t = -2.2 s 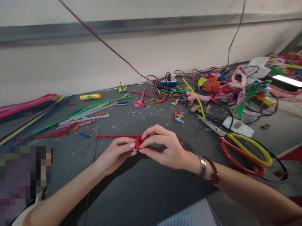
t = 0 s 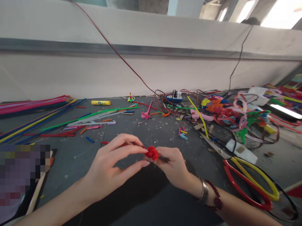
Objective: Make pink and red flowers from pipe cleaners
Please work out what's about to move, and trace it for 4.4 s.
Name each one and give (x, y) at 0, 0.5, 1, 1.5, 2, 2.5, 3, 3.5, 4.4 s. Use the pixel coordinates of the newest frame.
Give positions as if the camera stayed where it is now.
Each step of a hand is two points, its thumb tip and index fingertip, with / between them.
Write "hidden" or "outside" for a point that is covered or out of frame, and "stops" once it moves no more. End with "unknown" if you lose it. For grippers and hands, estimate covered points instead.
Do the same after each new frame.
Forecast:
red pipe cleaner flower head: (151, 153) (149, 159) (144, 172) (141, 190) (141, 171) (144, 169) (143, 165) (146, 163) (145, 162)
left hand: (142, 162)/(148, 153) (143, 163)/(149, 168) (140, 166)/(150, 160) (142, 180)/(149, 186) (142, 174)/(145, 171) (141, 160)/(146, 157) (141, 157)/(142, 155) (144, 164)/(146, 160) (141, 164)/(141, 158)
right hand: (150, 158)/(145, 161) (147, 170)/(143, 172) (145, 182)/(142, 184) (148, 199)/(143, 200) (144, 183)/(140, 182) (145, 181)/(141, 181) (145, 174)/(141, 176) (147, 167)/(143, 171) (144, 170)/(143, 174)

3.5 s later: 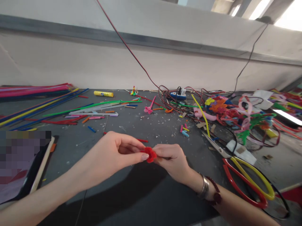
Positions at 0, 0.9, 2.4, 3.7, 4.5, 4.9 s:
red pipe cleaner flower head: (149, 154) (149, 153) (158, 151) (159, 151) (159, 132) (155, 134)
straight red pipe cleaner: (143, 141) (143, 141) (143, 141) (143, 141) (119, 137) (130, 142)
left hand: (149, 155)/(150, 152) (145, 155)/(145, 149) (154, 161)/(155, 166) (157, 161)/(154, 167) (144, 139)/(144, 142) (147, 140)/(147, 142)
right hand: (151, 158)/(146, 163) (148, 161)/(146, 165) (152, 161)/(153, 162) (153, 165)/(152, 162) (158, 139)/(159, 142) (154, 141)/(154, 143)

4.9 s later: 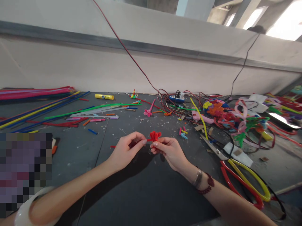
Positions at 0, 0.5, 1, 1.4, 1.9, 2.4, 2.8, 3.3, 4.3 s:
red pipe cleaner flower head: (155, 137) (152, 138) (153, 140) (153, 143) (154, 138) (153, 140) (153, 138) (156, 140) (158, 139)
straight red pipe cleaner: (131, 144) (132, 147) (135, 164) (137, 186) (137, 150) (137, 152) (137, 152) (111, 153) (140, 153)
left hand: (147, 142)/(147, 145) (150, 145)/(150, 148) (152, 148)/(150, 158) (155, 154)/(155, 164) (152, 147)/(151, 157) (154, 150)/(154, 163) (150, 148)/(150, 156) (147, 148)/(147, 154) (150, 150)/(149, 158)
right hand: (154, 143)/(153, 145) (152, 144)/(150, 146) (153, 146)/(153, 147) (154, 152)/(150, 153) (154, 146)/(152, 145) (154, 145)/(152, 149) (151, 151)/(150, 145) (152, 145)/(151, 146) (152, 146)/(149, 146)

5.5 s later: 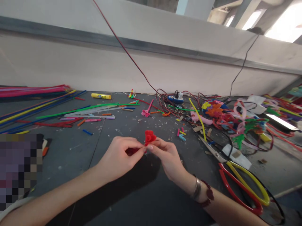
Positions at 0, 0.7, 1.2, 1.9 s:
red pipe cleaner flower head: (150, 137) (151, 137) (153, 138) (156, 141)
straight red pipe cleaner: (129, 151) (126, 176) (105, 164) (106, 158)

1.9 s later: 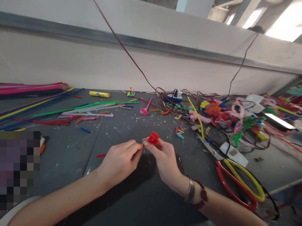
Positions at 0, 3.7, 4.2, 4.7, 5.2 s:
red pipe cleaner flower head: (153, 139) (158, 136) (151, 141) (145, 142) (143, 144)
straight red pipe cleaner: (102, 156) (133, 153) (128, 147) (103, 155) (123, 151)
left hand: (142, 150)/(142, 155) (139, 144)/(142, 134) (145, 145)/(151, 145) (140, 143)/(142, 149) (140, 149)/(143, 143)
right hand: (145, 143)/(143, 142) (150, 142)/(149, 142) (143, 151)/(149, 149) (149, 145)/(147, 143) (148, 146)/(147, 146)

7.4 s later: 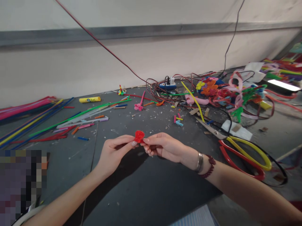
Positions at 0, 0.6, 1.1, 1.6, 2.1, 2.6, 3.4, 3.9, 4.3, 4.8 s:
red pipe cleaner flower head: (139, 136) (140, 137) (141, 140) (140, 140) (139, 135) (137, 137) (136, 140) (138, 137) (141, 138) (142, 142)
straight red pipe cleaner: (120, 146) (121, 148) (120, 153) (120, 153) (119, 151) hidden hidden hidden hidden hidden
left hand: (136, 144)/(139, 142) (138, 145)/(140, 144) (134, 145)/(139, 142) (132, 144)/(136, 144) (133, 143)/(136, 140) (131, 142)/(133, 141) (130, 145)/(133, 147) (133, 141)/(134, 142) (134, 141)/(136, 141) (138, 147)/(141, 149)
right hand: (144, 141)/(144, 148) (144, 141)/(144, 146) (144, 136)/(147, 151) (144, 143)/(145, 150) (143, 140)/(143, 145) (144, 142)/(144, 150) (142, 143)/(140, 151) (142, 144)/(144, 149) (144, 137)/(146, 148) (146, 144)/(150, 149)

